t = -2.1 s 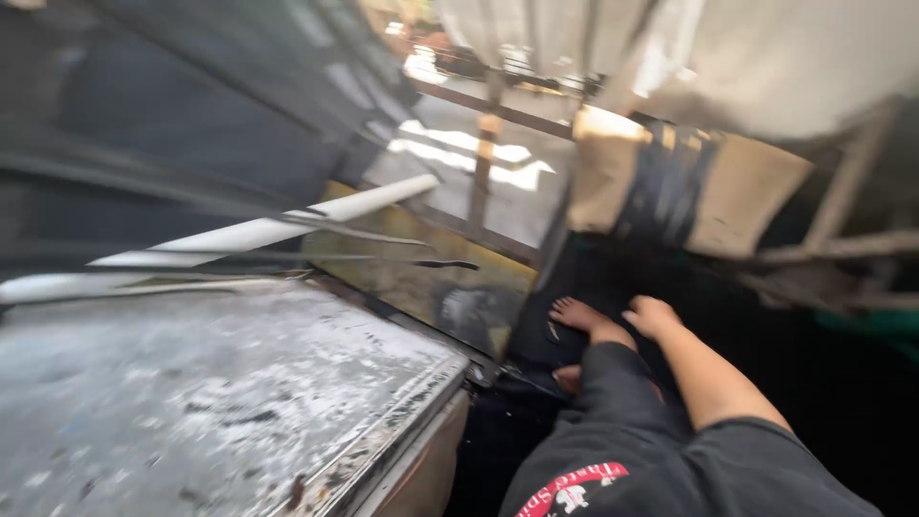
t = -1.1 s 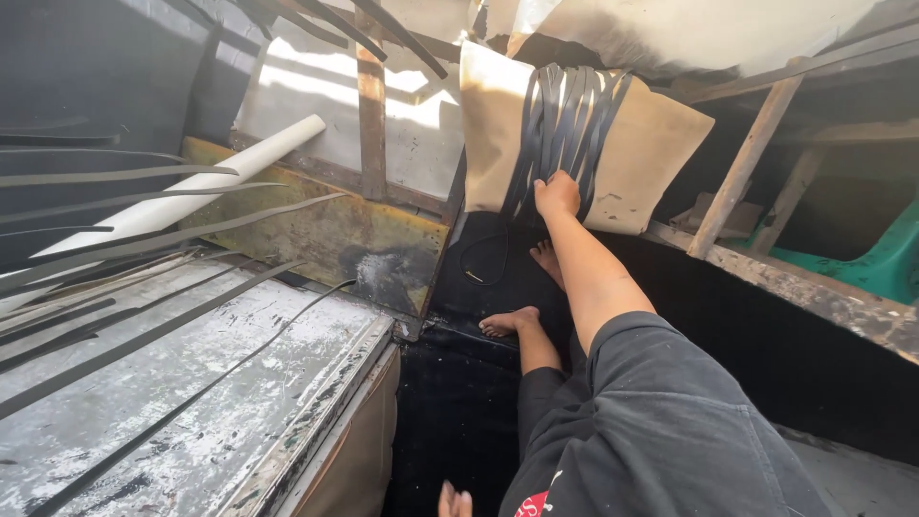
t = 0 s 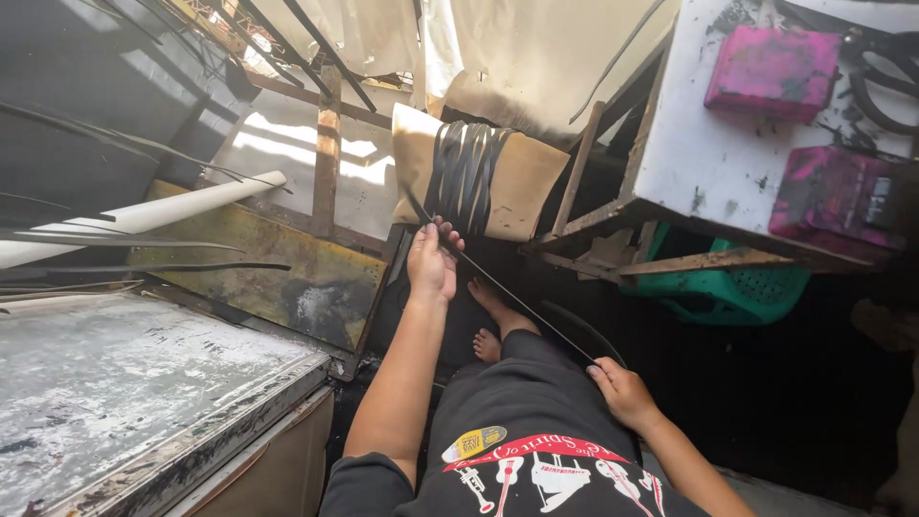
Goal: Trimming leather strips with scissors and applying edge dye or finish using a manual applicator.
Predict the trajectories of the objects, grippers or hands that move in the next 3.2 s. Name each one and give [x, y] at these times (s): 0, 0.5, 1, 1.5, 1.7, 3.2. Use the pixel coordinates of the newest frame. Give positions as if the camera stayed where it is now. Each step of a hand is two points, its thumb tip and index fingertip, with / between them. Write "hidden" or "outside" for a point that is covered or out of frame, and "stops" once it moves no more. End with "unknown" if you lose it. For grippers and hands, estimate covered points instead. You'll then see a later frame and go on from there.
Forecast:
long black leather strip: [553, 327] [665, 376] [766, 374] outside outside [729, 403]
left hand: [431, 226]/[438, 220] [412, 246]/[418, 234] [753, 377]/[750, 369] [726, 375]/[729, 363] [685, 374]/[687, 362] [594, 302]/[595, 304]
right hand: [593, 370]/[590, 377] [680, 406]/[676, 396] [768, 392]/[762, 384] outside outside [732, 425]/[765, 439]

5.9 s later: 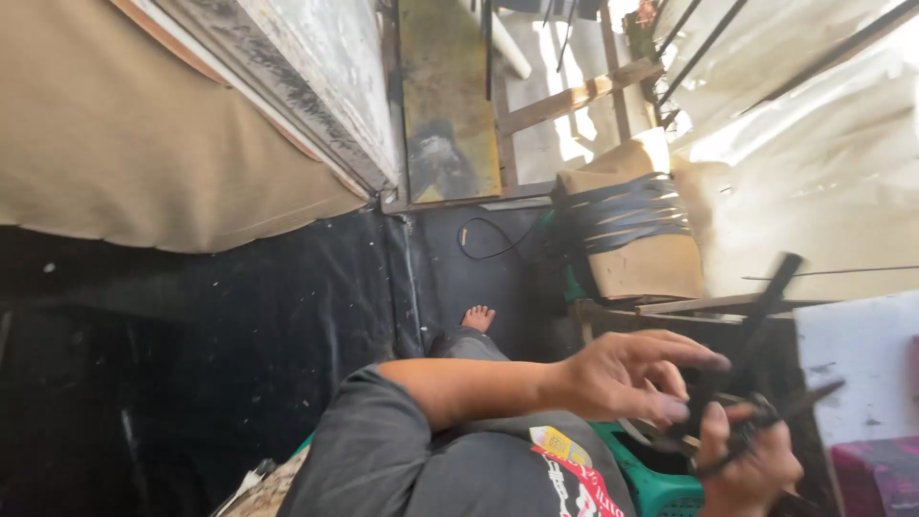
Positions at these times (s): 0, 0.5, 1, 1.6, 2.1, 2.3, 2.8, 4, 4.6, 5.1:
long black leather strip: [740, 352] [706, 303] [672, 254] [665, 409] [653, 443] [647, 446] [656, 459] [656, 472] [654, 477] [661, 464]
large black scissors: [761, 416] hidden hidden [706, 395] [713, 422] [698, 425] [706, 431] [724, 430] [737, 422] [735, 422]
left hand: [676, 415]/[709, 363] [688, 374]/[712, 313] [658, 319]/[672, 269] [672, 359]/[692, 313] [661, 387]/[686, 347] [667, 382]/[691, 352] [688, 389]/[714, 349] [687, 393]/[710, 356] [673, 402]/[698, 363] [671, 412]/[706, 363]

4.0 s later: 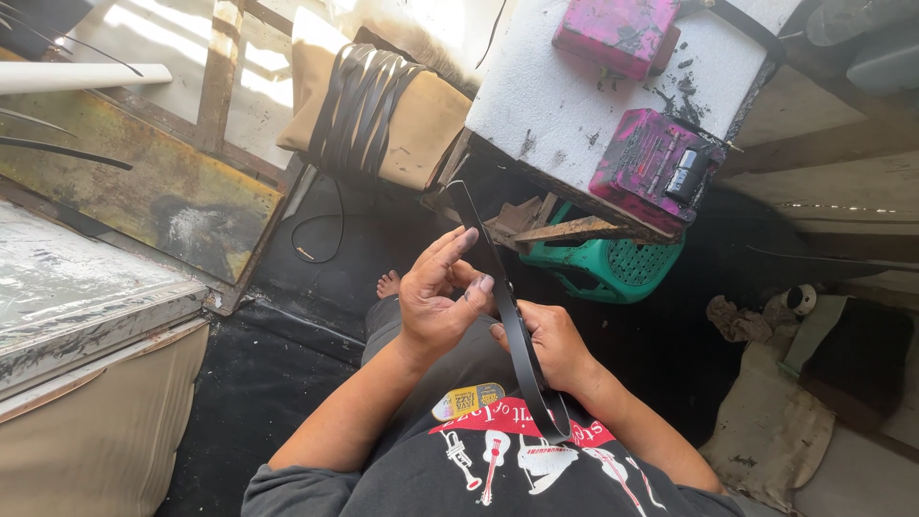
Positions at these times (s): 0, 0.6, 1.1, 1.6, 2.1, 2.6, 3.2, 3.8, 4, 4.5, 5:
long black leather strip: [526, 366] [530, 366] [526, 351] [525, 349] [498, 319] [462, 289] [472, 297] [495, 341] [490, 338] [508, 344] [490, 271]
large black scissors: [515, 309] [514, 294] [514, 293] [514, 294] [531, 288] [603, 349] [606, 381] [538, 340] [536, 341] [574, 334] [536, 313]
left hand: [486, 283]/[468, 237] [492, 291]/[474, 242] [496, 302]/[475, 240] [493, 304]/[469, 242] [443, 260]/[404, 199] [303, 172]/[242, 133] [280, 171]/[225, 137] [457, 314]/[465, 297] [467, 315]/[481, 299] [485, 308]/[464, 250] [487, 292]/[484, 255]
right hand: [491, 322]/[507, 342] [489, 313]/[506, 336] [486, 313]/[510, 333] [494, 314]/[516, 329] [510, 324]/[504, 341] [568, 387]/[566, 382] [581, 411]/[577, 407] [520, 373]/[516, 366] [519, 373]/[514, 365] [547, 374]/[534, 374] [523, 338]/[523, 341]

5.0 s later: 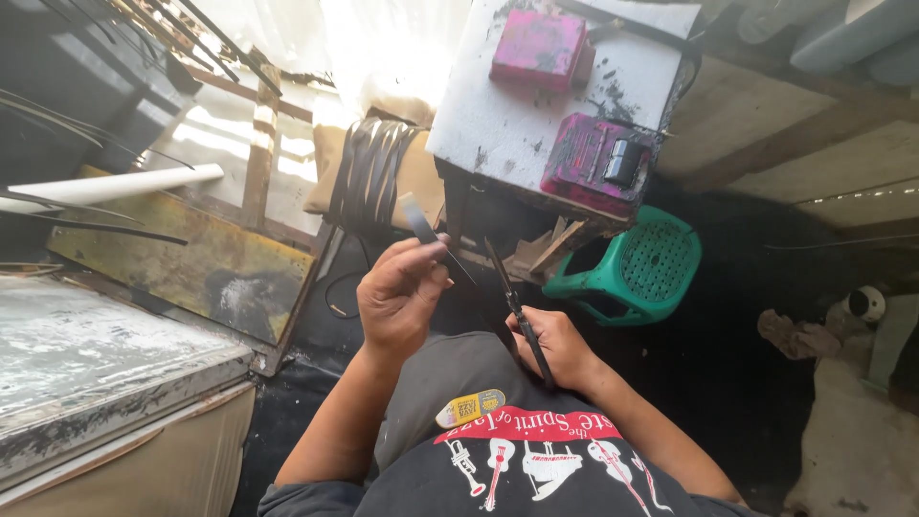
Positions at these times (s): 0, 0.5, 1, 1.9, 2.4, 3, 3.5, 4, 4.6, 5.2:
long black leather strip: [457, 266] [507, 291] [508, 290] [513, 285] [513, 288] [514, 297] [499, 309] [466, 270] [477, 273] [501, 288]
large black scissors: [517, 309] [530, 331] [537, 331] [540, 326] [537, 322] [538, 331] [526, 305] [612, 329] [630, 358] [562, 311]
left hand: [442, 272]/[432, 240] [492, 292]/[462, 226] [489, 280]/[467, 229] [490, 257]/[476, 213] [498, 275]/[473, 219] [501, 295]/[478, 239] [474, 281]/[439, 223] [340, 175]/[290, 129] [309, 144]/[258, 100] [478, 315]/[488, 312]
right hand: [507, 333]/[509, 337] [502, 344]/[514, 344] [519, 340]/[536, 353] [516, 324]/[536, 343] [514, 325]/[535, 342] [509, 329]/[530, 349] [510, 333]/[522, 349] [573, 369]/[572, 372] [593, 389]/[591, 383] [534, 348]/[535, 337]

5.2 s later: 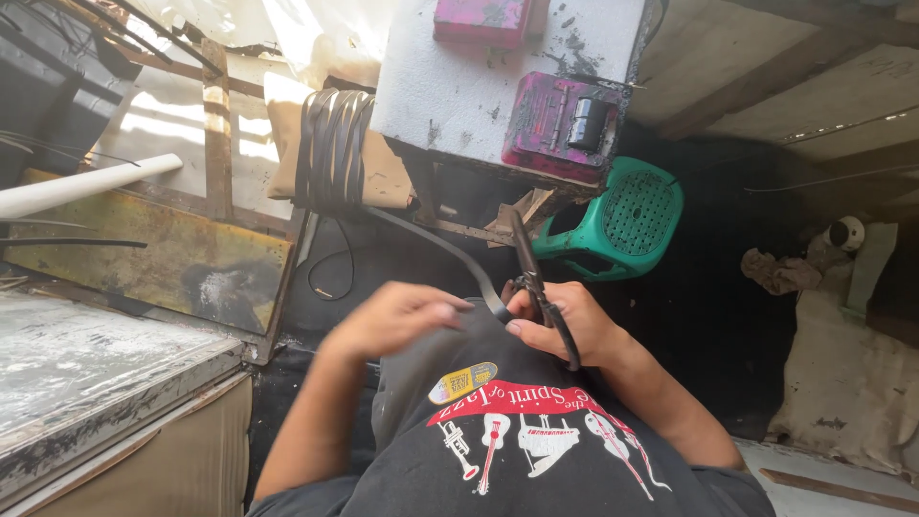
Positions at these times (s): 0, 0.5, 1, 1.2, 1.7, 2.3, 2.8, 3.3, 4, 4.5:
long black leather strip: [471, 269] [458, 277] [453, 268] [464, 272] [449, 275] [409, 262] [398, 263] [405, 262] [478, 311] [456, 291]
large black scissors: [537, 287] [544, 300] [564, 297] [548, 293] [539, 299] [543, 292] [511, 307] [545, 299] [560, 272] [523, 269]
left hand: [449, 300]/[461, 294] [425, 249]/[426, 231] [407, 248]/[399, 208] [442, 262]/[421, 217] [459, 289]/[423, 222] [449, 296]/[419, 234] [449, 297]/[420, 245] [449, 294]/[414, 236] [470, 298]/[472, 286] [442, 287]/[448, 283]
right hand: [511, 328]/[511, 316] [525, 337]/[524, 329] [536, 332]/[534, 324] [524, 331]/[522, 322] [514, 333]/[514, 327] [522, 308]/[534, 302] [533, 319]/[540, 313] [529, 311]/[539, 313] [501, 346]/[495, 327] [491, 310]/[482, 302]

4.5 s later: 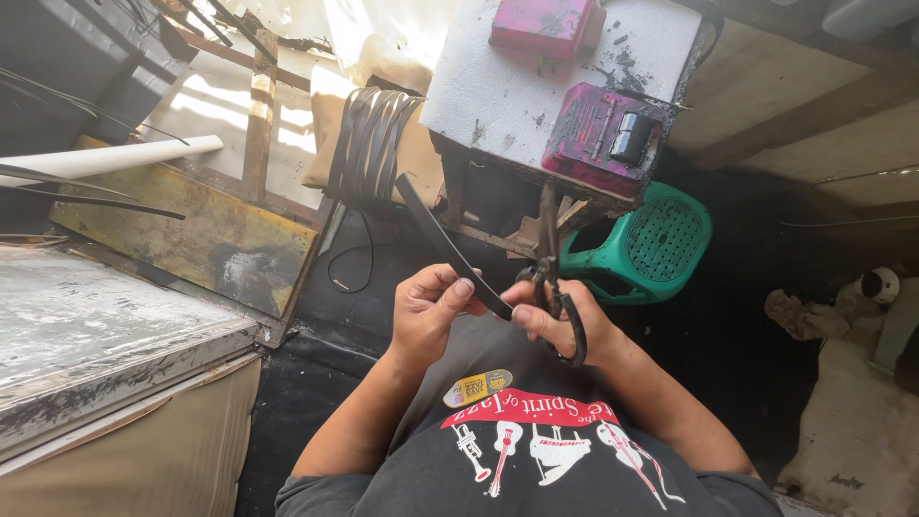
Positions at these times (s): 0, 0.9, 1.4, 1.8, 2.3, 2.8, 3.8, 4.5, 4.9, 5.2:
long black leather strip: [481, 287] [469, 248] [503, 238] [515, 243] [511, 248] [493, 252] [458, 215] [462, 206] [471, 207] [470, 223]
large black scissors: [550, 273] [619, 339] [648, 351] [644, 351] [627, 342] [584, 307] [641, 343] [630, 339] [619, 337] [622, 346]
left hand: [468, 281]/[474, 278] [324, 173]/[332, 163] [403, 143]/[381, 110] [461, 170]/[420, 116] [455, 186]/[431, 142] [474, 247]/[439, 192] [364, 138]/[315, 85] [352, 123]/[339, 94] [371, 137]/[353, 107] [391, 166]/[344, 119]
right hand: [514, 309]/[505, 301] [590, 364]/[588, 362] [598, 369]/[601, 363] [594, 369]/[595, 362] [579, 356]/[580, 356] [551, 333]/[552, 327] [610, 369]/[607, 363] [601, 364]/[598, 359] [589, 363]/[588, 357] [591, 368]/[590, 365]

